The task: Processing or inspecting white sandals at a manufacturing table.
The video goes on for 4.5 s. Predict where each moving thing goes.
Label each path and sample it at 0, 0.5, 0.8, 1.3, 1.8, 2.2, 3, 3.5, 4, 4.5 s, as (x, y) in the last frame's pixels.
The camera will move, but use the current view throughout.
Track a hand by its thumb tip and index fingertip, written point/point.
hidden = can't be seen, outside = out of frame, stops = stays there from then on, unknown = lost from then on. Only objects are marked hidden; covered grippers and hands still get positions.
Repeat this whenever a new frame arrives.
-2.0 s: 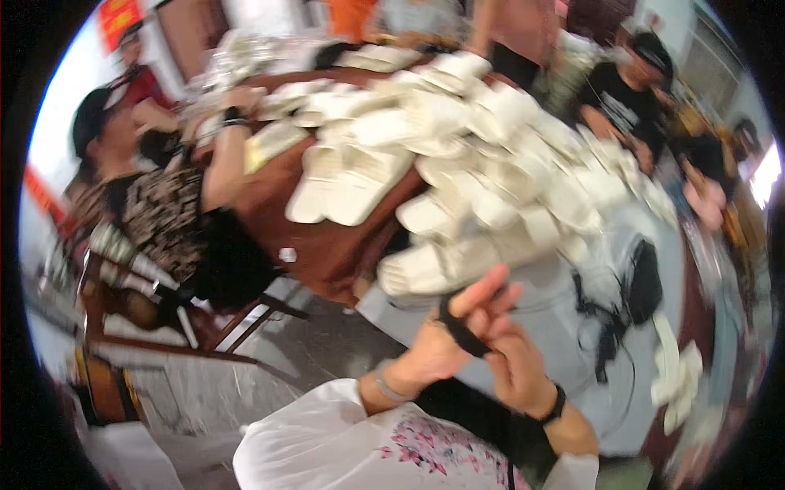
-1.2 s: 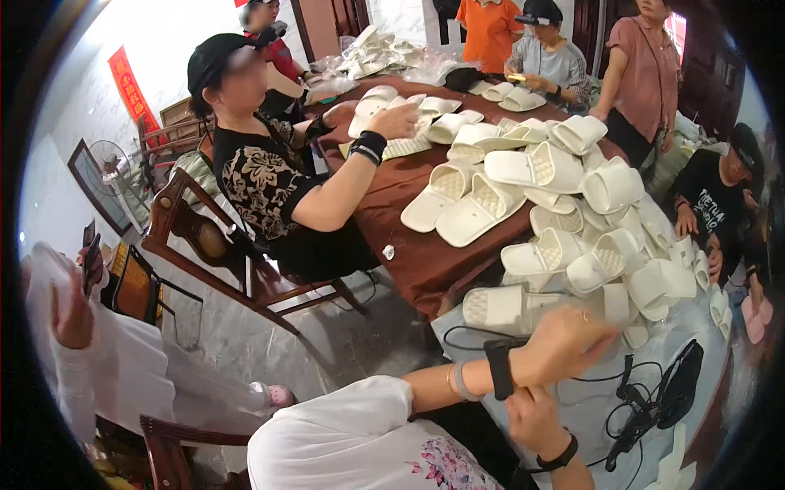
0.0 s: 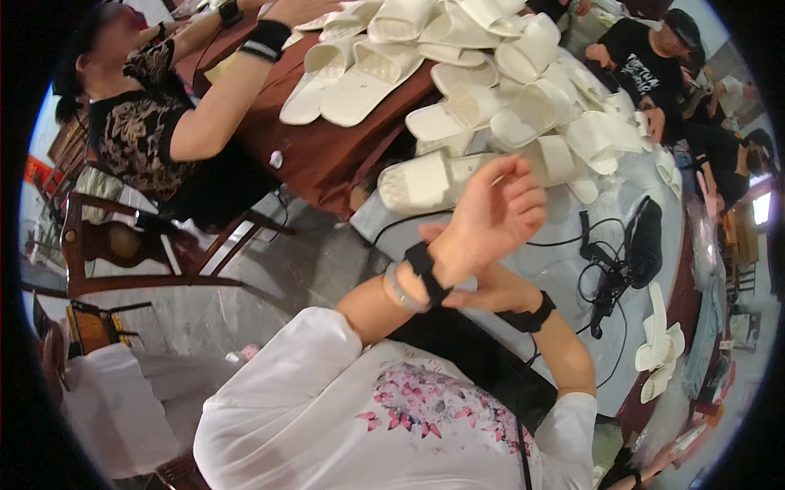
white slide sandal: (435, 183) (435, 183) (435, 183) (435, 183) (435, 183) (435, 183) (435, 183) (435, 183) (446, 190) (457, 193)
left hand: (515, 155)/(515, 172) (478, 145)/(475, 162) (497, 95)/(504, 98) (487, 120)/(500, 133) (518, 149)/(521, 166) (534, 216)/(530, 227) (518, 183)/(518, 193) (445, 177)/(431, 147) (437, 182)/(433, 155) (478, 129)/(457, 115)
right hand: (443, 309)/(428, 237) (551, 212)/(555, 199) (469, 201)/(481, 191) (454, 222)/(464, 215) (445, 231)/(450, 212) (437, 255)/(434, 251) (446, 285)/(438, 274) (657, 272)/(664, 265) (640, 263)/(653, 244) (642, 179)/(646, 165)

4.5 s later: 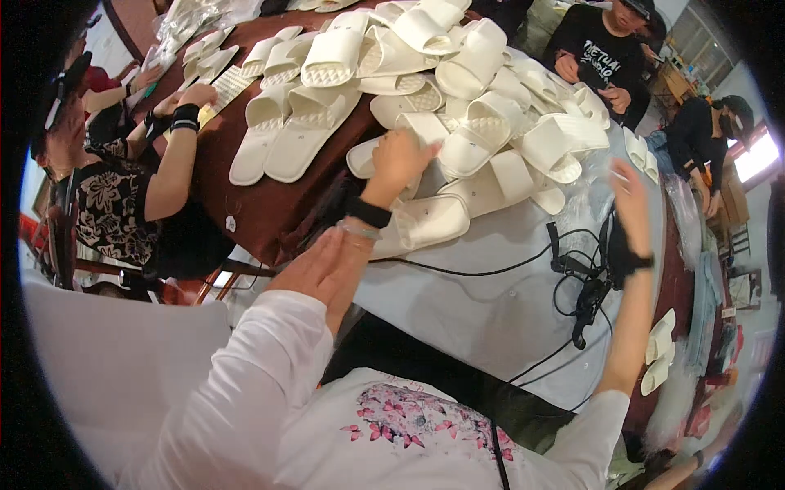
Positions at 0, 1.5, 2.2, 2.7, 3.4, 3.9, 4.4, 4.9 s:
white slide sandal: hidden (520, 213) (523, 163) (647, 335) (523, 328) stops
white slide sandal: hidden hidden hidden (588, 297) (483, 288) stops
white slide sandal: (413, 225) (413, 225) (413, 225) (409, 226) (403, 187) stops
white slide sandal: hidden (424, 179) (424, 179) (424, 179) (458, 178) (527, 31) (452, 12) hidden
white slide sandal: hidden hidden (534, 221) (534, 221) (534, 221) (534, 221) (556, 167) (508, 90)
left hand: (430, 153)/(407, 141) (530, 259)/(531, 260) (400, 196)/(410, 167) (396, 257)/(382, 207) (413, 192)/(400, 151) (480, 54)/(457, 14) (440, 90)/(442, 56) (438, 121)/(422, 105)
right hand: (613, 178)/(616, 161) (432, 340)/(422, 310) (533, 157)/(566, 128) (674, 318)/(680, 232) (512, 322)/(527, 282) (577, 193)/(599, 184) (596, 161)/(625, 156) (540, 81)/(585, 78)

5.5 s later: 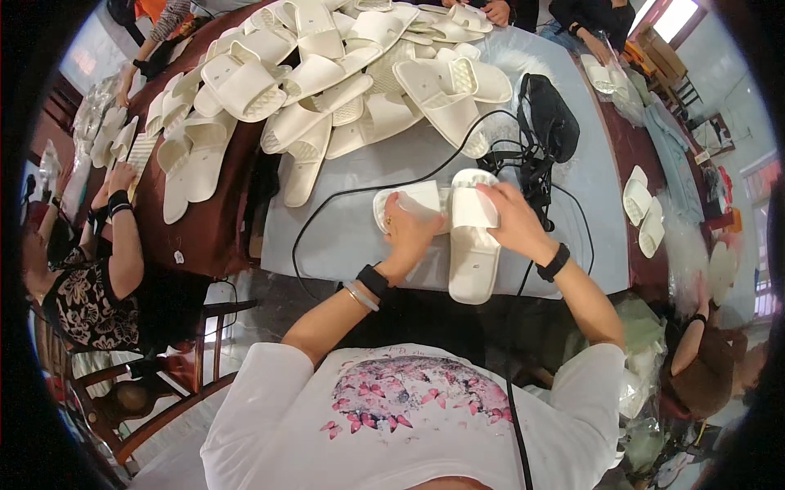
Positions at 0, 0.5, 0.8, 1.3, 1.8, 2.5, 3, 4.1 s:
white slide sandal: (473, 235) (442, 247) stops
white slide sandal: (417, 206) (391, 246) (389, 245) stops
left hand: (441, 216)/(393, 191) (375, 248)/(393, 209) (391, 256)/(392, 238) (387, 297)/(392, 284) (362, 186)/(385, 188) (382, 258)/(398, 259) (381, 280)/(394, 280) (382, 201)/(386, 193)
right hand: (492, 226)/(483, 186) (459, 239)/(450, 205) (514, 158)/(520, 156) (528, 175)/(533, 176) (488, 323)/(488, 317) (478, 214)/(480, 212) (444, 217)/(447, 212) (431, 222)/(433, 216)

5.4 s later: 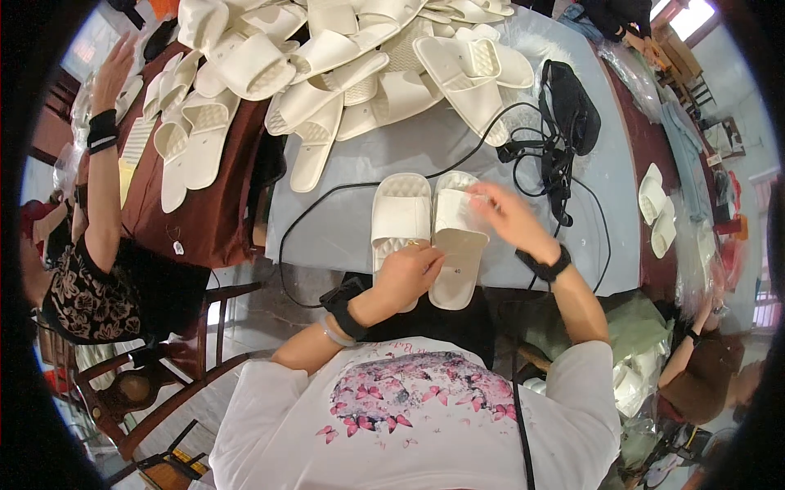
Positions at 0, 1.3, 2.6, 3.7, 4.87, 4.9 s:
left hand: (443, 262)/(441, 256) (441, 261)/(446, 249) (431, 176)/(432, 172) (444, 200)/(446, 199) (441, 176)/(437, 186) (441, 176)/(436, 186)
right hand: (473, 207)/(472, 203) (473, 220)/(483, 228) (473, 182)/(464, 176) (474, 192)/(471, 185) (596, 303)/(592, 304) (607, 300)/(600, 301)

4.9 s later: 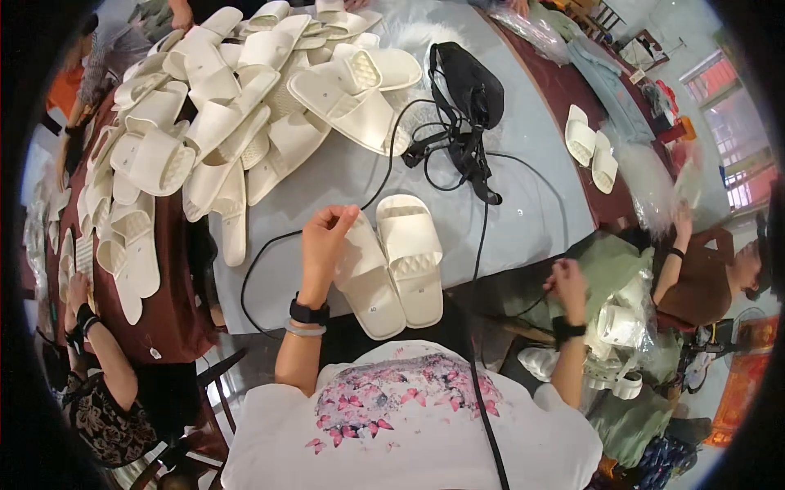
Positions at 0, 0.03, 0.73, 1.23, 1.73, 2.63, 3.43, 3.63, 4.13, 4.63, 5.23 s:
left hand: (353, 208)/(354, 217) (352, 207)/(353, 218) (347, 205)/(343, 211) (370, 244)/(365, 242) (387, 247)/(381, 234) (377, 244)/(373, 238) (359, 231)/(357, 226) (358, 219)/(354, 209) (350, 230)/(356, 207) (354, 221)/(351, 216) (355, 224)/(353, 222)
right hand: (557, 263)/(554, 265) (567, 258)/(560, 260) (412, 293)/(429, 292) (374, 242)/(368, 232) (389, 234)/(388, 226) (522, 217)/(522, 211) (367, 227)/(365, 221) (403, 181)/(395, 180) (354, 210)/(352, 202) (378, 212)/(374, 208) (373, 222)/(370, 216)

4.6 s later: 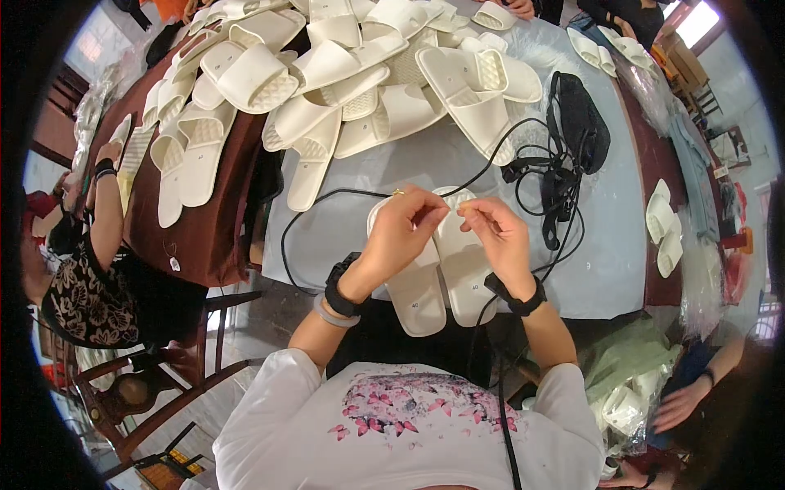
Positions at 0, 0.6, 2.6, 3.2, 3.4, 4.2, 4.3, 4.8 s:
white slide sandal: hidden hidden (272, 67) (271, 100) (252, 117) outside outside hidden
white slide sandal: (343, 59) (343, 59) (343, 59) (329, 66) (328, 76) (458, 76) (441, 75) (519, 133)
white slide sandal: hidden hidden (386, 10) (386, 10) (386, 10) (386, 10) (386, 10) outside
left hand: (443, 213)/(441, 208) (441, 217)/(440, 214) (245, 11)/(241, 20) (284, 73)/(280, 50) (264, 96)/(269, 72) outside outside unknown
right hand: (469, 215)/(465, 208) (460, 222)/(459, 215) (707, 200)/(704, 188) (348, 62)/(360, 50) (321, 75)/(330, 68) (469, 38)/(489, 5) (419, 39)/outside outside

